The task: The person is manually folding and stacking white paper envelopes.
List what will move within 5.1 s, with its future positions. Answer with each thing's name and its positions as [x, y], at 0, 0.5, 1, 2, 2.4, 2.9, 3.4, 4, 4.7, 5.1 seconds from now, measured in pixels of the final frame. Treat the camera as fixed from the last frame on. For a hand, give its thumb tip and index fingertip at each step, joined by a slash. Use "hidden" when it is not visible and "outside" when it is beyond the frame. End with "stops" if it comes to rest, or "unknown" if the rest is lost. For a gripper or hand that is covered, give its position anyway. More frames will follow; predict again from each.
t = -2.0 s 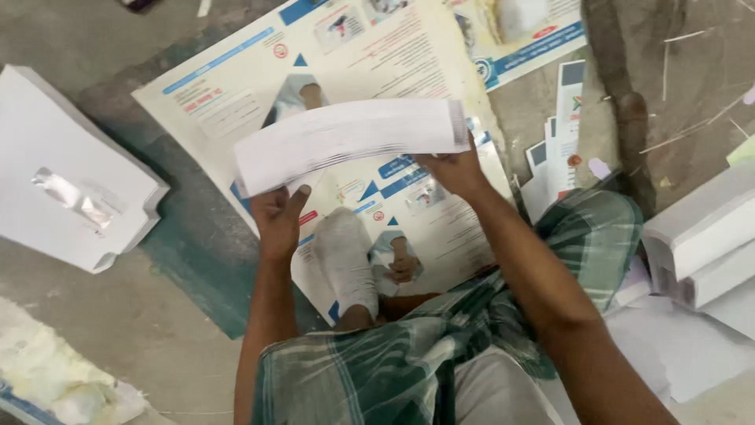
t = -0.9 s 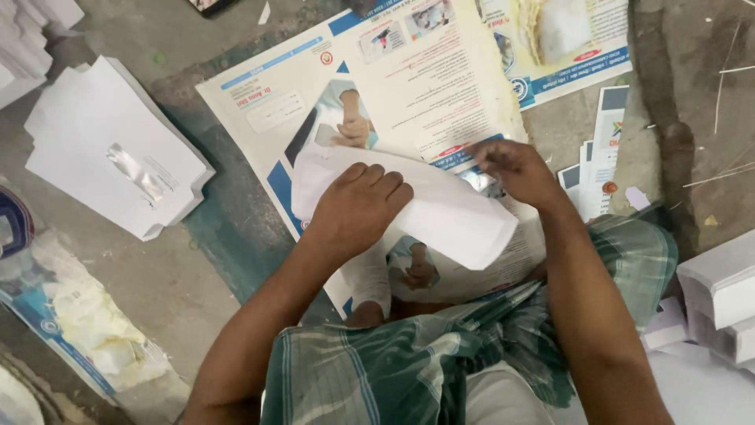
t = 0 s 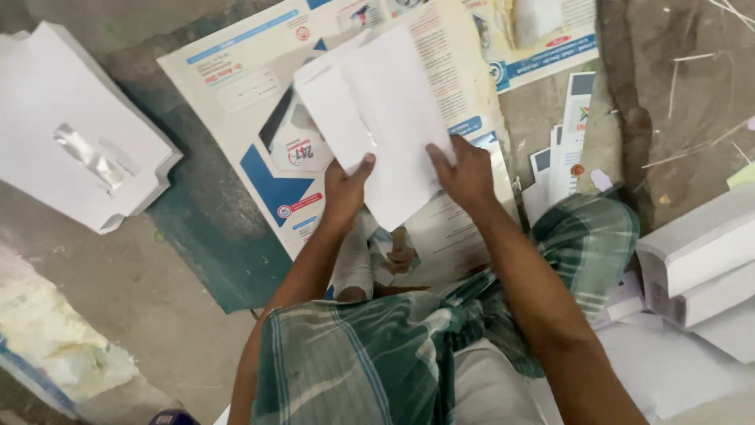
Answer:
stack of white envelope blanks: [375, 124] [380, 112] [390, 118] [405, 101] [396, 97] [391, 98] [386, 119] [394, 123] [397, 116] [391, 120]
glue-covered white applicator pad: [537, 18] [537, 18] [537, 18] [537, 18] [537, 18] [541, 3] [442, 67] [480, 58] [526, 25] [453, 134]
left hand: [372, 160]/[366, 155] [403, 184]/[412, 126] [401, 193]/[418, 123] [398, 203]/[420, 122] [396, 203]/[411, 119] [387, 185]/[405, 120] [409, 144]/[368, 60] [407, 145]/[366, 58] stops
right hand: [429, 148]/[444, 143] [434, 148]/[446, 131] [458, 144]/[451, 158] [452, 134]/[463, 147] [442, 132]/[448, 140] [535, 14]/outside [444, 85]/[463, 49] [479, 79]/[499, 40] [520, 44]/[543, 16] [455, 166]/[463, 131]

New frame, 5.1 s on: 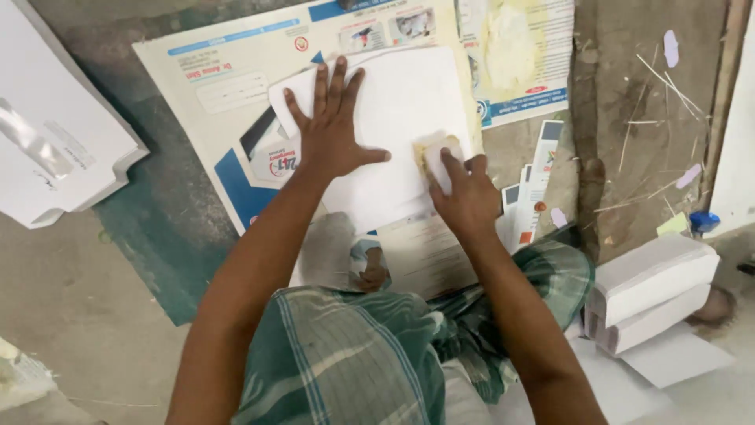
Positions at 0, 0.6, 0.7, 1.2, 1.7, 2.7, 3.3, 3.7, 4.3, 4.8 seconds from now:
stack of white envelope blanks: [375, 136] [373, 128] [368, 127] [374, 127] [373, 132] [361, 148] [358, 125] [372, 129] stops
glue-covered white applicator pad: [438, 159] [470, 145] [419, 114] [446, 97] [415, 149] [398, 78] [383, 107] [405, 126] [456, 95] [461, 78]
left hand: [387, 158]/[358, 66] [387, 163]/[357, 76] [389, 159]/[355, 66] [392, 169]/[358, 79] [380, 165]/[330, 68] [379, 174]/[338, 74] [378, 159]/[321, 62] [379, 152]/[330, 54] [375, 158]/[327, 56] [371, 163]/[322, 62]
right hand: [432, 188]/[443, 155] [460, 157]/[485, 128] [410, 135]/[433, 99] [438, 116]/[459, 87] [408, 168]/[420, 138] [399, 101]/[419, 71] [386, 130]/[400, 90] [408, 127]/[423, 90] [455, 110]/[480, 76] [456, 81]/[487, 64]

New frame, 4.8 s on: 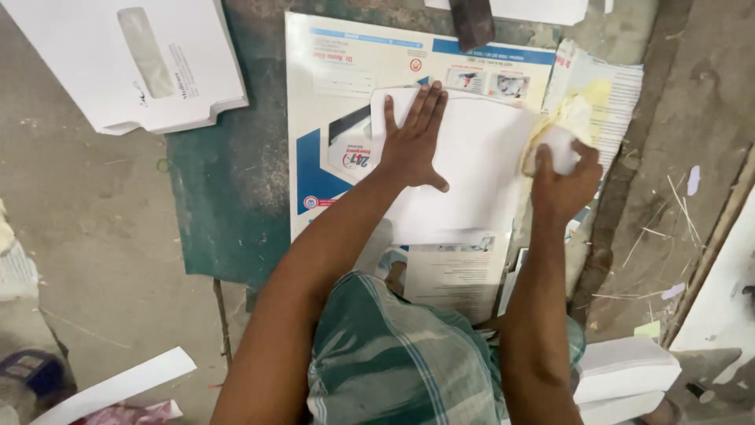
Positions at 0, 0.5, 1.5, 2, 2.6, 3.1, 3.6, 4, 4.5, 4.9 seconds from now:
stack of white envelope blanks: [454, 163] [443, 169] [449, 173] [447, 170] [444, 162] [443, 162] [444, 150] [438, 153] [454, 137] [444, 155]
glue-covered white applicator pad: [552, 148] [481, 131] [487, 198] [479, 210] [508, 204] [481, 157] [522, 184] [515, 118] [540, 209] [525, 155]
left hand: [440, 190]/[437, 89] [441, 197]/[439, 96] [445, 196]/[438, 96] [446, 198]/[440, 95] [440, 198]/[436, 101] [444, 194]/[435, 100] [447, 179]/[439, 92] [445, 183]/[433, 93] [454, 170]/[438, 82] [451, 176]/[427, 86]
right hand: [543, 148]/[574, 144] [469, 140]/[500, 120] [479, 214]/[507, 199] [474, 217]/[501, 199] [503, 213]/[535, 195] [476, 173]/[504, 151] [514, 197]/[539, 181] [511, 125]/[540, 107] [531, 207]/[557, 205] [525, 146]/[544, 142]

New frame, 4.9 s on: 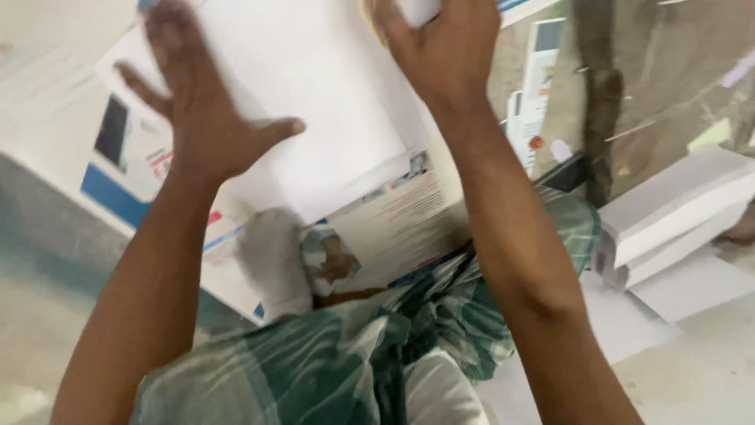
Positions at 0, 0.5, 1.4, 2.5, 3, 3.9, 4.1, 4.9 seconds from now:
stack of white envelope blanks: [283, 89] [273, 79] [286, 76] [267, 77] [267, 77] [331, 90] [327, 69] [332, 67]
glue-covered white applicator pad: [401, 12] [348, 28] [457, 120] outside stops
left hand: [306, 116]/[175, 1] [312, 110]/outside [286, 113]/[178, 8] outside unknown
right hand: [377, 8]/outside [342, 37]/[366, 9] [446, 155]/[470, 118] outside [381, 187]/[403, 162] [336, 247]/[331, 187] [335, 218]/[333, 179] [384, 170]/[392, 156]

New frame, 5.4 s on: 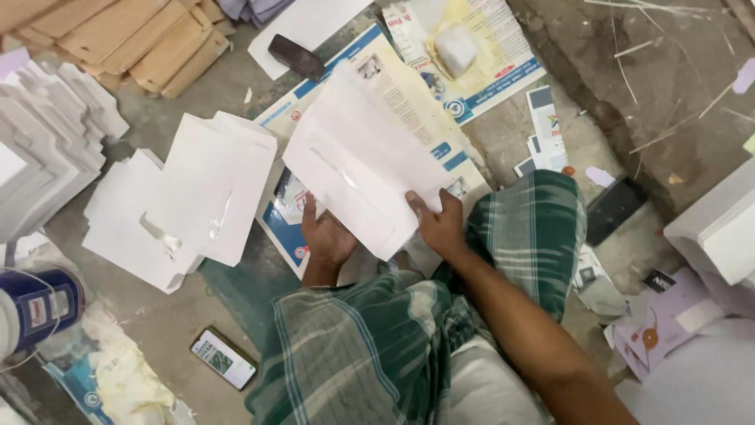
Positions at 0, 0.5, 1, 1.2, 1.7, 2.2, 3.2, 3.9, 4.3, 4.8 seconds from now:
stack of white envelope blanks: [363, 165] [304, 174] [294, 179] [308, 180] [305, 181] [338, 173] [248, 170] [269, 188] [309, 184] [296, 165]
pile of folded white envelopes: hidden hidden [396, 176] [387, 174] [385, 185] [382, 178] [375, 163] [384, 191] [408, 212] [408, 191]
left hand: [320, 193]/[335, 180] [306, 201]/[294, 181] [294, 211]/[272, 203] [312, 208]/[297, 189] [299, 212]/[298, 192] [283, 181]/[285, 145] [254, 213]/[242, 203] [283, 221]/[263, 200] [299, 212]/[288, 202] [323, 210]/[297, 193]
right hand: [409, 194]/[412, 191] [392, 243]/[369, 189] [397, 175]/[400, 155] [406, 159]/[398, 156] [399, 179]/[396, 158] [423, 154]/[407, 170] [388, 193]/[375, 176] [391, 190]/[378, 161] [400, 183]/[396, 162] [390, 176]/[381, 155]

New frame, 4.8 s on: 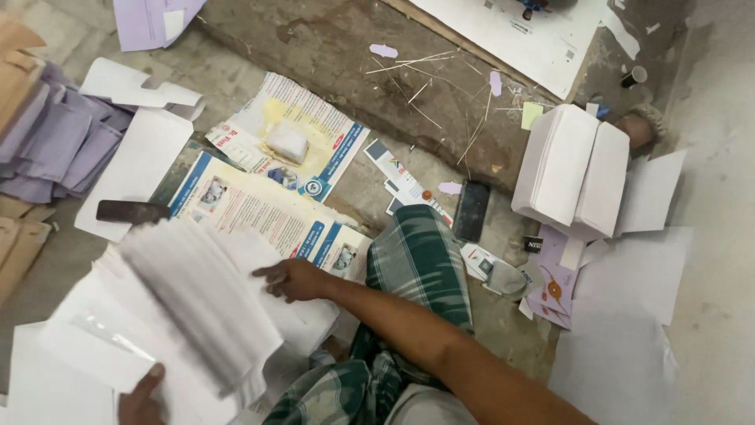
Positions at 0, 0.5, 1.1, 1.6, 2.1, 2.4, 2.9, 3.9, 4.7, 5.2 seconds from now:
stack of white envelope blanks: [171, 319] [171, 337] [252, 306] [179, 349] [124, 372] [163, 358] [145, 383] [154, 372] [245, 302] [261, 284]
pile of folded white envelopes: [283, 295] [272, 297] [270, 294] [268, 292] [219, 308] [219, 308] [222, 308] [251, 306] [297, 316] [321, 322]
left hand: [216, 352]/[182, 349] [200, 361]/[196, 369] [236, 337]/[200, 345] [191, 384]/[178, 387] [127, 395]/[96, 407] [167, 387]/[151, 388] [157, 405]/[142, 407] [164, 393]/[135, 398] [222, 330]/[192, 319] [236, 319]/[215, 318]
right hand: [271, 282]/[255, 267] [269, 278]/[263, 259] [286, 252]/[286, 266] [281, 270]/[279, 252] [278, 280]/[271, 242] [295, 281]/[296, 239] [263, 278]/[254, 253] [270, 293]/[255, 260] [281, 247]/[275, 248] [284, 236]/[283, 244]

